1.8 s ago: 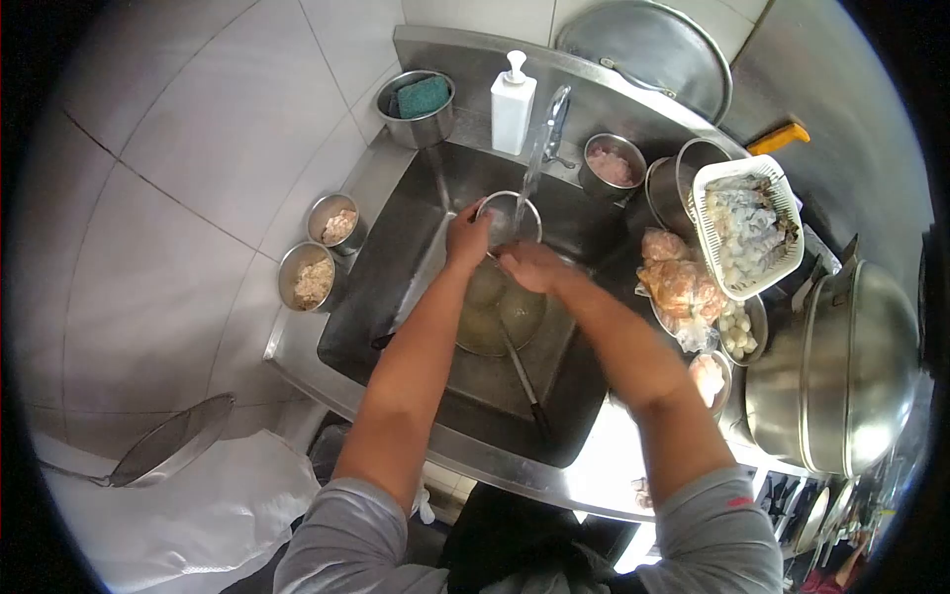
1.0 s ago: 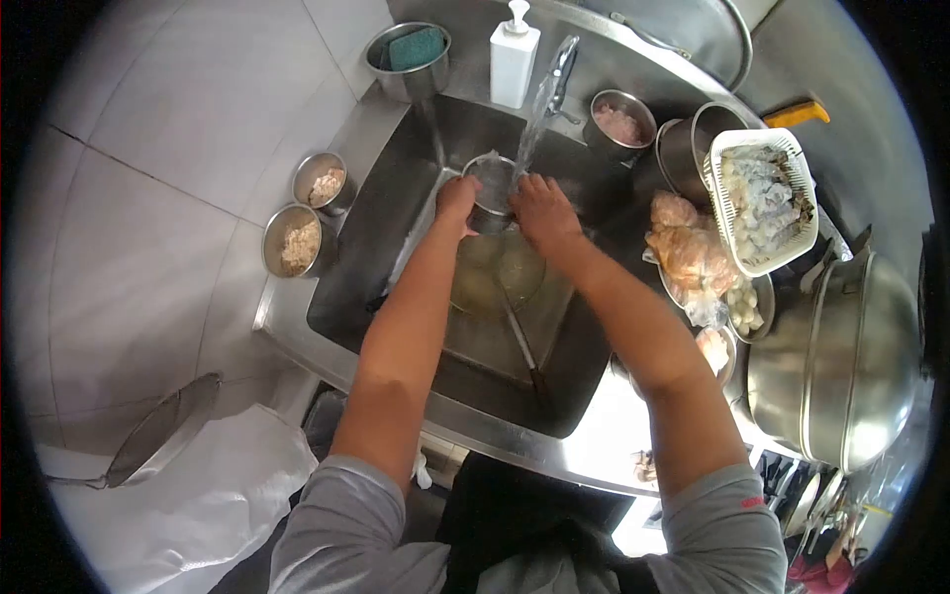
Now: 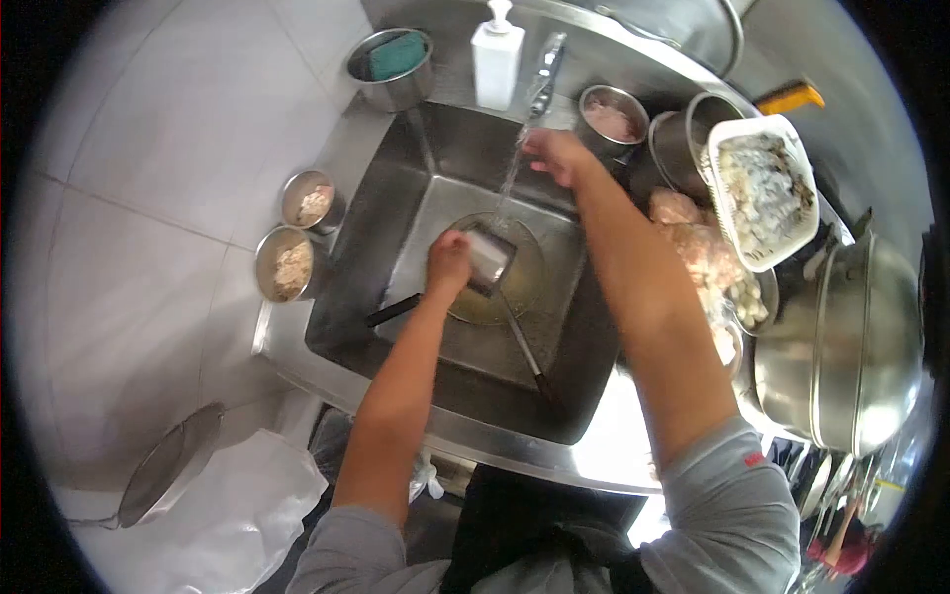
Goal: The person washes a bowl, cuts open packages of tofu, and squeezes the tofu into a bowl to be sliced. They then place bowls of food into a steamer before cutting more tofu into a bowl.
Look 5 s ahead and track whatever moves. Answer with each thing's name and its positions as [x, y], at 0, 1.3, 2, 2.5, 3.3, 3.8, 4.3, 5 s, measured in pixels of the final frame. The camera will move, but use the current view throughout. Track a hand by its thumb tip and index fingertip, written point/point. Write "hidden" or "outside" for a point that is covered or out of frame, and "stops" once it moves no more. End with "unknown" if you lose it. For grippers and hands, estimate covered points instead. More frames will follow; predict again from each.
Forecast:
small steel bowl: [487, 257] [665, 556] outside outside outside outside stops
left hand: [469, 236]/[468, 236] [663, 585]/[658, 562] outside outside outside outside outside [721, 584]/[722, 581]
right hand: [529, 132]/[522, 138] [716, 571]/[713, 528] outside outside outside outside outside outside

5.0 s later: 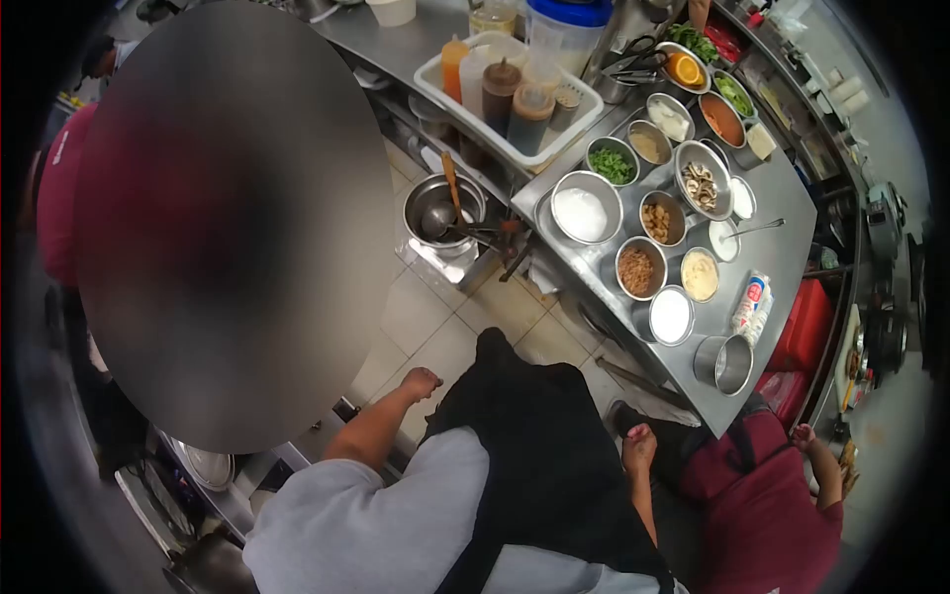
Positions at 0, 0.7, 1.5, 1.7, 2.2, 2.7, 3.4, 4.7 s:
yellow-handled knife: hidden hidden hidden hidden [855, 387] [855, 387] [855, 387] [810, 441]
left hand: [440, 380]/[437, 384] [417, 397]/[423, 407] [550, 379]/[538, 379] [578, 420]/[565, 417] [713, 492]/[710, 483] [787, 454]/[785, 441] [803, 394]/[799, 380] [817, 381]/[814, 373]
right hand: [635, 433]/[633, 433] [630, 427]/[633, 427] [616, 485]/[613, 489] [636, 510]/[632, 511] [689, 519]/[694, 515] [740, 491]/[737, 492] [843, 419]/[843, 421] [807, 431]/[800, 437]

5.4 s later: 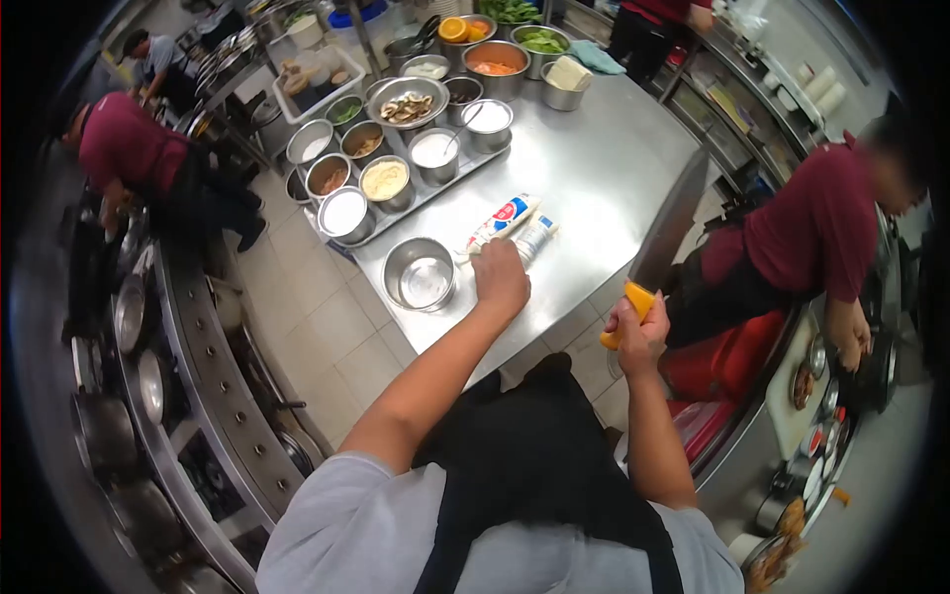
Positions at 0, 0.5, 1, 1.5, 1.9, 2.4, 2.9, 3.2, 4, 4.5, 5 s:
yellow-handled knife: [656, 255] [621, 217] [484, 239] [450, 271] [449, 266] [443, 282] [431, 281] [430, 282] [425, 275] [440, 263] [557, 203]
tofu tube package with red and blue label: [528, 242] [536, 277] [386, 284] [405, 267] [409, 264] [410, 264] [411, 266] [407, 267] [408, 265] [392, 284] [377, 296]
left hand: [524, 272]/[510, 243] [530, 300]/[509, 284] [386, 289]/[380, 278] [409, 300]/[390, 289] [405, 290]/[382, 272] [409, 297]/[385, 288] [411, 298]/[387, 290] [407, 296]/[383, 290] [410, 292]/[391, 284] [404, 291]/[386, 287] [397, 294]/[379, 290]
right hand: [627, 293]/[625, 291] [622, 248]/[619, 251] [503, 266]/[508, 264] [484, 293]/[495, 282] [481, 293]/[490, 281] [480, 306]/[490, 294] [470, 308]/[481, 298] [466, 303]/[478, 293] [454, 294]/[466, 280] [468, 289]/[481, 274] [576, 235]/[580, 215]

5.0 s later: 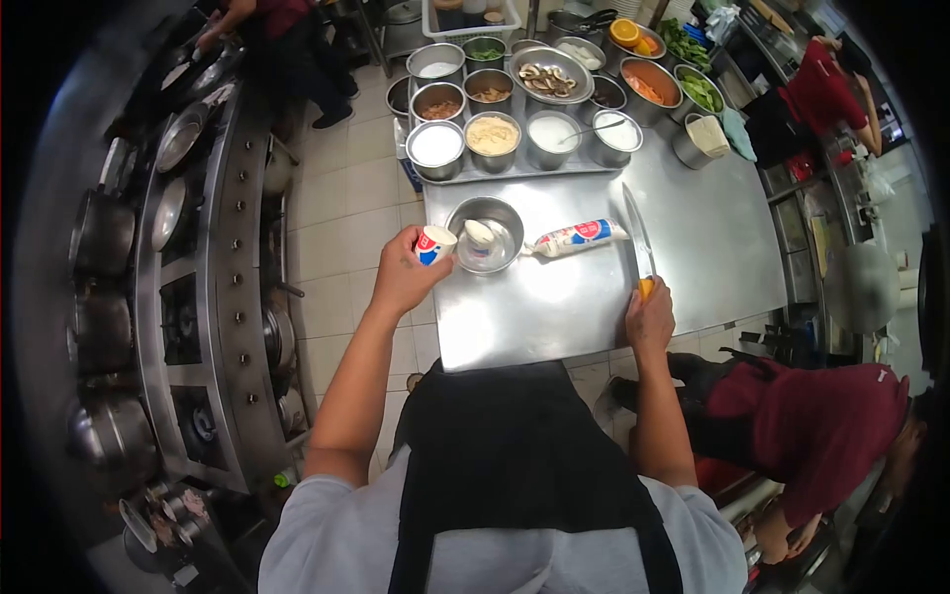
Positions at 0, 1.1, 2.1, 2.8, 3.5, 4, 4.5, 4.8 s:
yellow-handled knife: [640, 249] [641, 270] stops
tofu tube package with red and blue label: [430, 247] [538, 303] stops
cut half of tofu package: [481, 238] [484, 210] [475, 224] [478, 233] [485, 233] [500, 215] [513, 194] [570, 220]
left hand: [452, 256]/[436, 242] [547, 320]/[547, 289] [463, 210]/[463, 201] [467, 216]/[466, 208] [483, 215]/[484, 211] [495, 230]/[491, 187] [503, 232]/[494, 199] [491, 260]/[493, 235]
right hand: [640, 290]/[655, 274] [491, 197]/[502, 196] [488, 223]/[489, 199] [492, 211]/[493, 209] [500, 215]/[501, 214] [516, 197]/[517, 198] [538, 178]/[535, 179] [599, 213]/[591, 214]

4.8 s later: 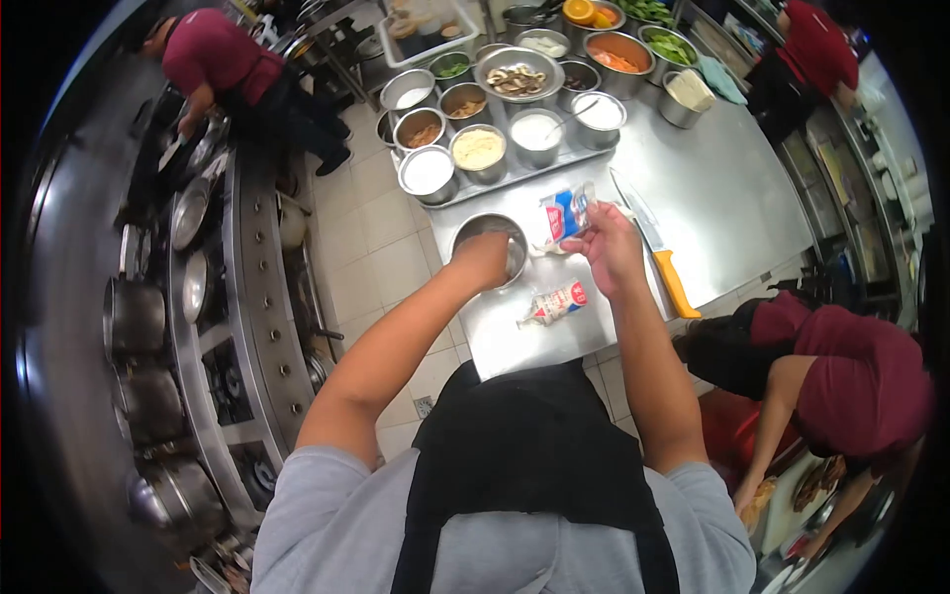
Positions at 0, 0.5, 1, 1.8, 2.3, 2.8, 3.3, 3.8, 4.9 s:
yellow-handled knife: [656, 247] [656, 247] [656, 247] [656, 247] [657, 247] [622, 271] [503, 269] [505, 255] [517, 274]
cut half of tofu package: [566, 214] [634, 273] [608, 368] hidden hidden hidden hidden hidden hidden
white tofu piece: hidden [503, 263] [511, 262] [473, 241] [460, 241] [467, 214] [472, 218] [465, 231] [447, 232]
left hand: [504, 270]/[501, 245] [502, 273]/[502, 247] [508, 270]/[508, 243] [501, 209]/[512, 228] [440, 184]/[487, 217] [429, 169]/[474, 183] [435, 173]/[480, 183] [435, 174]/[488, 207] [418, 160]/[485, 209]
right hand: [592, 200]/[586, 203] [659, 268]/[650, 264] [627, 377]/[624, 368] [630, 520]/[630, 512] [666, 283]/[683, 264] [587, 297]/[604, 287] [483, 320]/[499, 302] [491, 316]/[508, 294] [540, 317]/[546, 300]

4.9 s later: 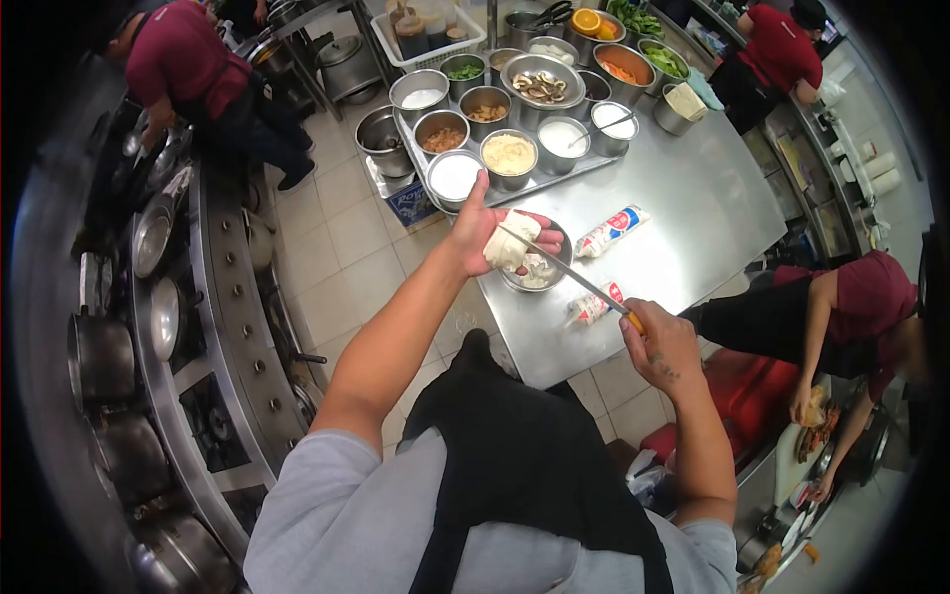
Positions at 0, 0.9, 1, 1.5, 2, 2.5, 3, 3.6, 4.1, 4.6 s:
yellow-handled knife: [579, 279] [684, 315] [681, 319] [687, 312] [664, 270] [666, 257] stops
tofu tube package with red and blue label: [595, 304] [595, 304] [595, 304] [612, 298] [602, 308] [653, 281] [729, 408] [738, 454] [721, 449] [717, 445]
white tofu piece: [512, 241] [535, 268] stops
left hand: [479, 163]/[549, 217] [558, 257]/[546, 248] [560, 256]/[544, 254] [609, 325]/[611, 281] [610, 329]/[610, 275] [696, 297]/[660, 259] [741, 391]/[734, 380] [740, 434]/[742, 436] [723, 431]/[727, 437] [726, 425]/[731, 435]
right hand: [628, 318]/[630, 302] [704, 354]/[709, 344] [703, 359]/[707, 350] [686, 353]/[692, 344] [673, 288]/[693, 283] [659, 326]/[671, 311] [746, 424]/[742, 423] [766, 463]/[763, 463] [749, 460]/[746, 458] [749, 450]/[751, 447]

